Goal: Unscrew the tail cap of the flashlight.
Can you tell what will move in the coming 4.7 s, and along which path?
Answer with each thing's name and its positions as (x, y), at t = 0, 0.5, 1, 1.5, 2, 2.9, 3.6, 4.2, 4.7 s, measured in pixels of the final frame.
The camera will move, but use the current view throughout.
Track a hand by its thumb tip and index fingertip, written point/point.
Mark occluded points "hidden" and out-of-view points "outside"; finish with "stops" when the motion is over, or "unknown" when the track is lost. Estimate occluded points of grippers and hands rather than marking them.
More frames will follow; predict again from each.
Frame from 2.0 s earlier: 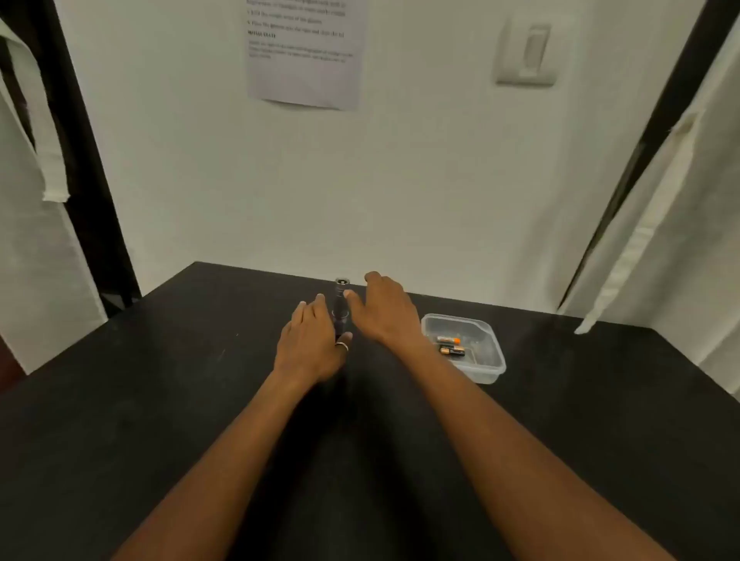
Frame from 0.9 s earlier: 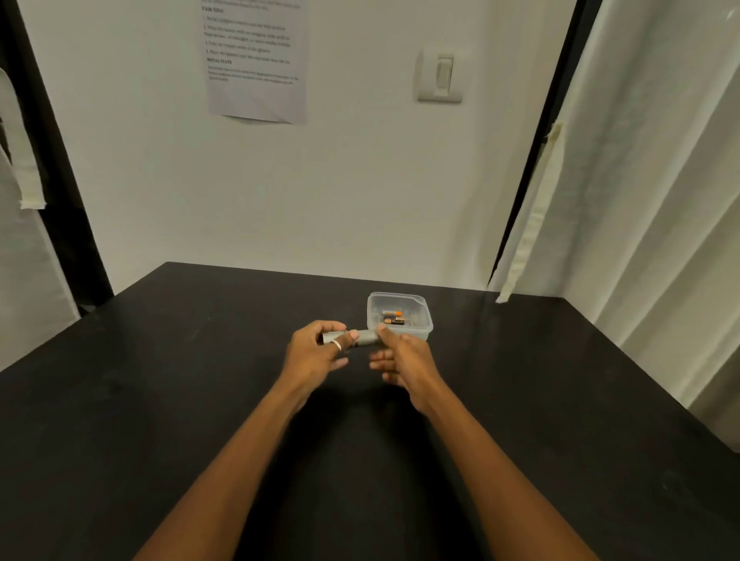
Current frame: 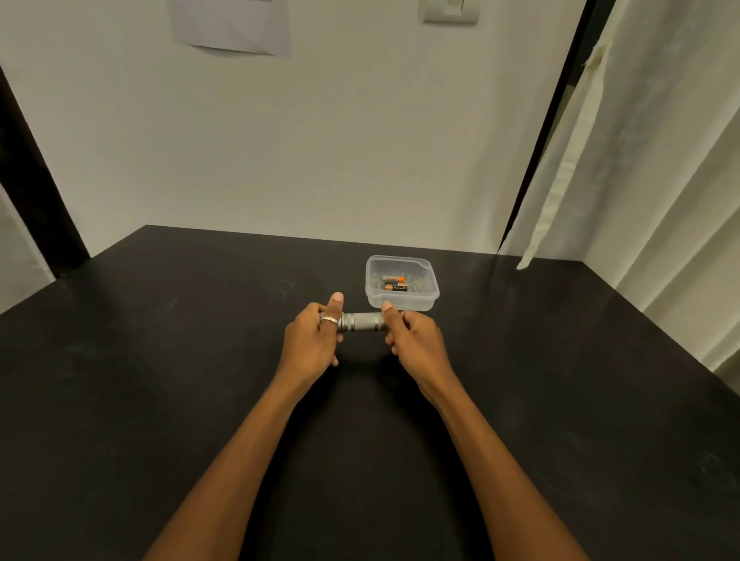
left hand: (338, 293)/(336, 323) (332, 307)/(337, 308) (333, 295)/(335, 304) (329, 293)/(339, 306) (323, 293)/(333, 306) stops
right hand: (388, 302)/(383, 332) (390, 308)/(385, 293) (392, 301)/(384, 315) (390, 298)/(381, 312) (385, 302)/(378, 312) (386, 303)/(379, 313) (385, 306)/(379, 314) (386, 314)/(381, 310) (386, 314)/(381, 305)

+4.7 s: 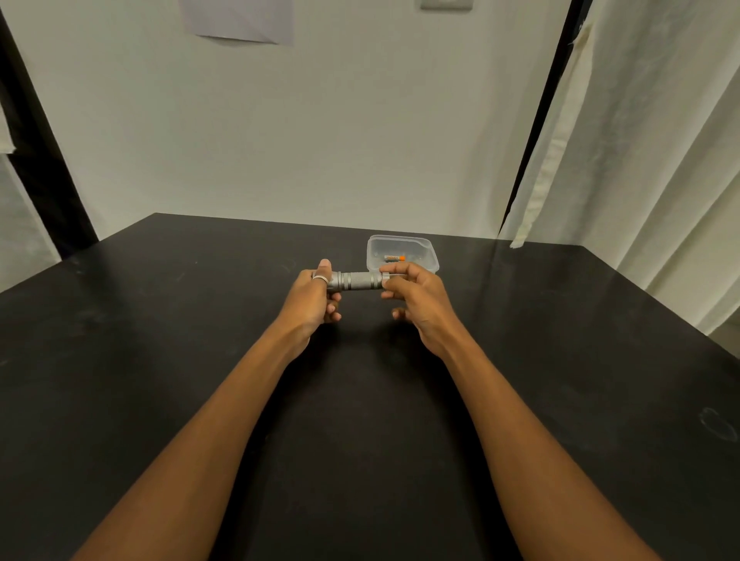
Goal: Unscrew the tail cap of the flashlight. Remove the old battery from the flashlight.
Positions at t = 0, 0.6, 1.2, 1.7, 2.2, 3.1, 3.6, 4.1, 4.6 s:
silver flashlight body: (349, 281) (349, 281) (345, 277) (345, 276) (346, 275) (343, 266) (342, 273) (336, 261) (332, 268)
silver flashlight tail cap: (386, 280) (385, 279) (399, 285) (402, 300) hidden hidden hidden (402, 302) (402, 302)
left hand: (324, 261)/(337, 276) (322, 260)/(336, 277) (319, 259)/(335, 276) (318, 259)/(334, 275) (324, 253)/(336, 272) (338, 257)/(326, 236) (336, 288)/(338, 262) (337, 279)/(323, 267) (344, 283)/(322, 277)
right hand: (386, 281)/(381, 273) (385, 272)/(380, 279) (399, 294)/(395, 279) (400, 311)/(399, 292) (371, 278)/(370, 272) (374, 284)/(371, 277) (375, 277)/(374, 269) (405, 260)/(405, 257) (410, 261)/(410, 259)

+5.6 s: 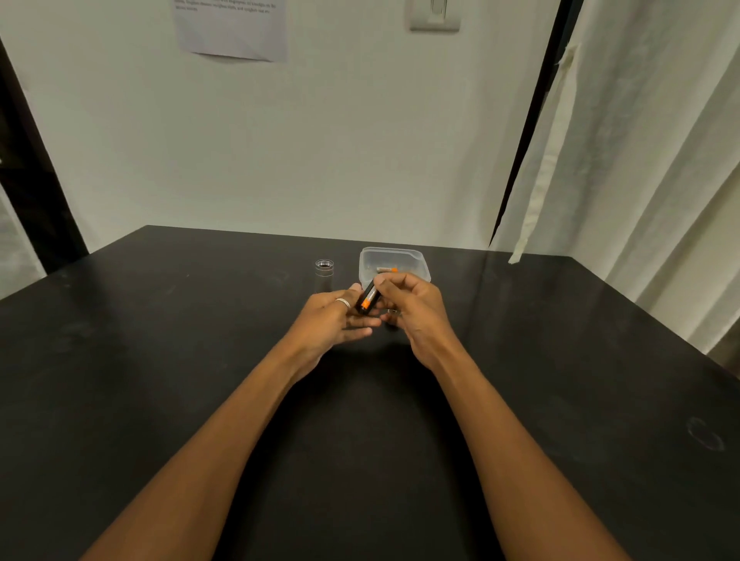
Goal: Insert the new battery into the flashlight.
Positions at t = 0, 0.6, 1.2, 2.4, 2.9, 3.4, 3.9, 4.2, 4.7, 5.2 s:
black cylindrical battery holder: (370, 296) (358, 294) (359, 295) (362, 302) (349, 301) (359, 300) stops
silver and orange battery: (370, 298) (359, 295) (360, 297) (364, 301) (353, 298) (380, 306) (404, 314) (418, 318) stops
left hand: (357, 285)/(378, 301) (353, 291)/(364, 296) (354, 293)/(363, 303) (359, 293)/(364, 311) (350, 292)/(360, 297) (354, 291)/(361, 305) (355, 295)/(362, 304) (355, 295)/(362, 304) (345, 293)/(363, 302) (356, 293)/(365, 308)
right hand: (380, 280)/(376, 285) (353, 313)/(364, 277) (355, 307)/(369, 276) (359, 312)/(373, 279) (357, 306)/(350, 281) (412, 263)/(410, 269) (411, 304)/(414, 310) (429, 291)/(423, 311) (351, 310)/(359, 284) (355, 305)/(368, 271)

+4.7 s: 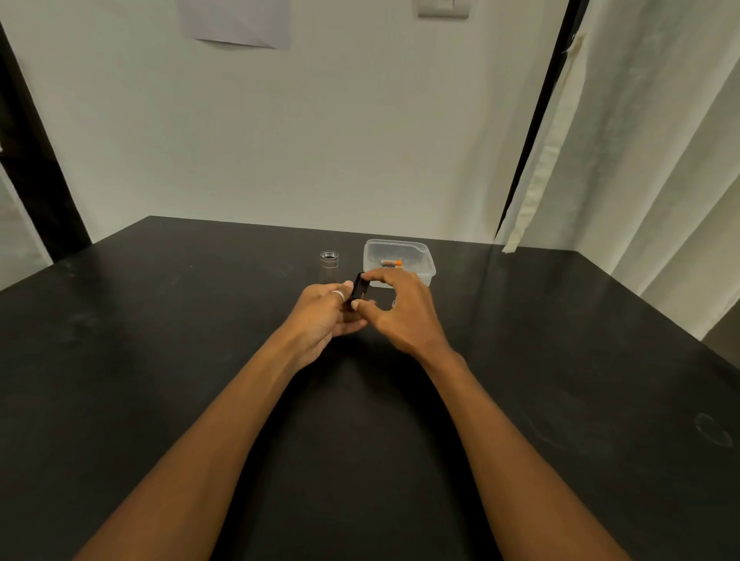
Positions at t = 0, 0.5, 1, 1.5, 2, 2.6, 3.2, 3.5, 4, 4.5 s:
black and orange battery: hidden (366, 286) (366, 288) (363, 293) (384, 272) hidden hidden hidden hidden hidden
right hand: (356, 301)/(364, 275) (360, 297)/(373, 263) (358, 299)/(370, 269) (359, 300)/(360, 285) (392, 264)/(384, 265) (439, 293)/(437, 306) (425, 297)/(430, 316) (417, 298)/(419, 310) (417, 275)/(411, 286) (362, 298)/(371, 273)

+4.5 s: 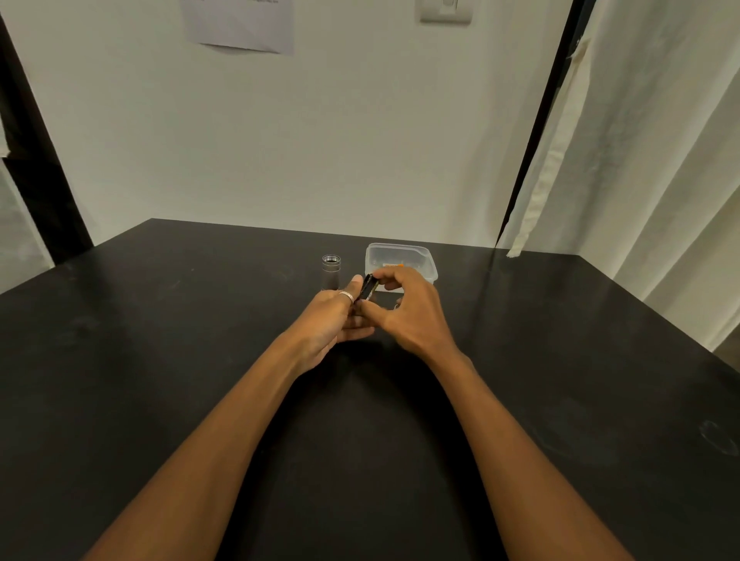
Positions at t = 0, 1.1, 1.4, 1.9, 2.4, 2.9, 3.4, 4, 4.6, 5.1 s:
yellow and silver battery: hidden (364, 286) (372, 283) (427, 306) (426, 316) stops
black and copper battery: hidden hidden hidden hidden hidden (395, 274) (391, 273) (385, 271) (369, 289) (361, 290)
right hand: (363, 303)/(373, 278) (361, 296)/(374, 280) (377, 284)/(385, 271) (438, 311)/(431, 313) (434, 276)/(429, 282) (398, 263)/(395, 265) (393, 269)/(391, 266) (392, 260)/(396, 258) (372, 286)/(375, 281) (356, 305)/(361, 269)

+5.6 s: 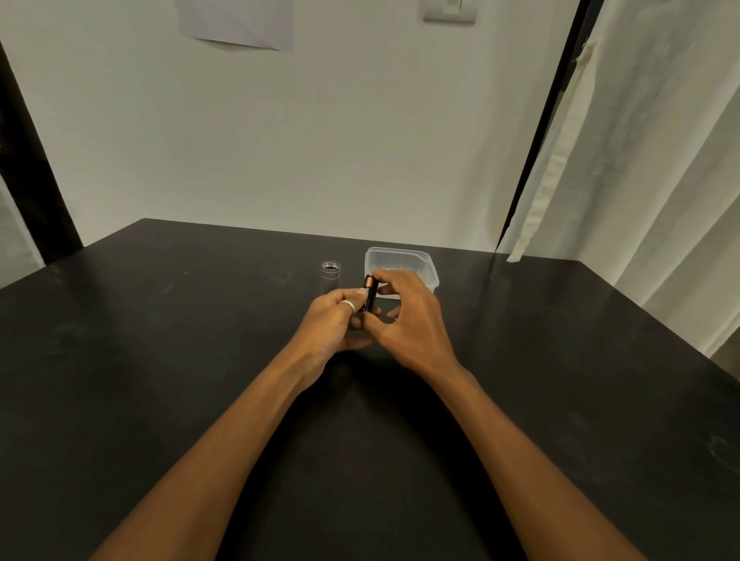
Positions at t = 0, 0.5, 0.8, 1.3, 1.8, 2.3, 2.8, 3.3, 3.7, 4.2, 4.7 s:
black battery: hidden hidden hidden (389, 273) (389, 273) (387, 275) (385, 236) (387, 283) (371, 295) (370, 301) (380, 295)
right hand: (362, 313)/(372, 273) (363, 310)/(374, 269) (361, 314)/(373, 267) (417, 262)/(415, 250) (399, 265)/(395, 265) (394, 272)/(397, 271) (395, 240)/(383, 229) (390, 288)/(397, 271) (380, 299)/(376, 300) (369, 312)/(369, 307) (366, 316)/(378, 285)

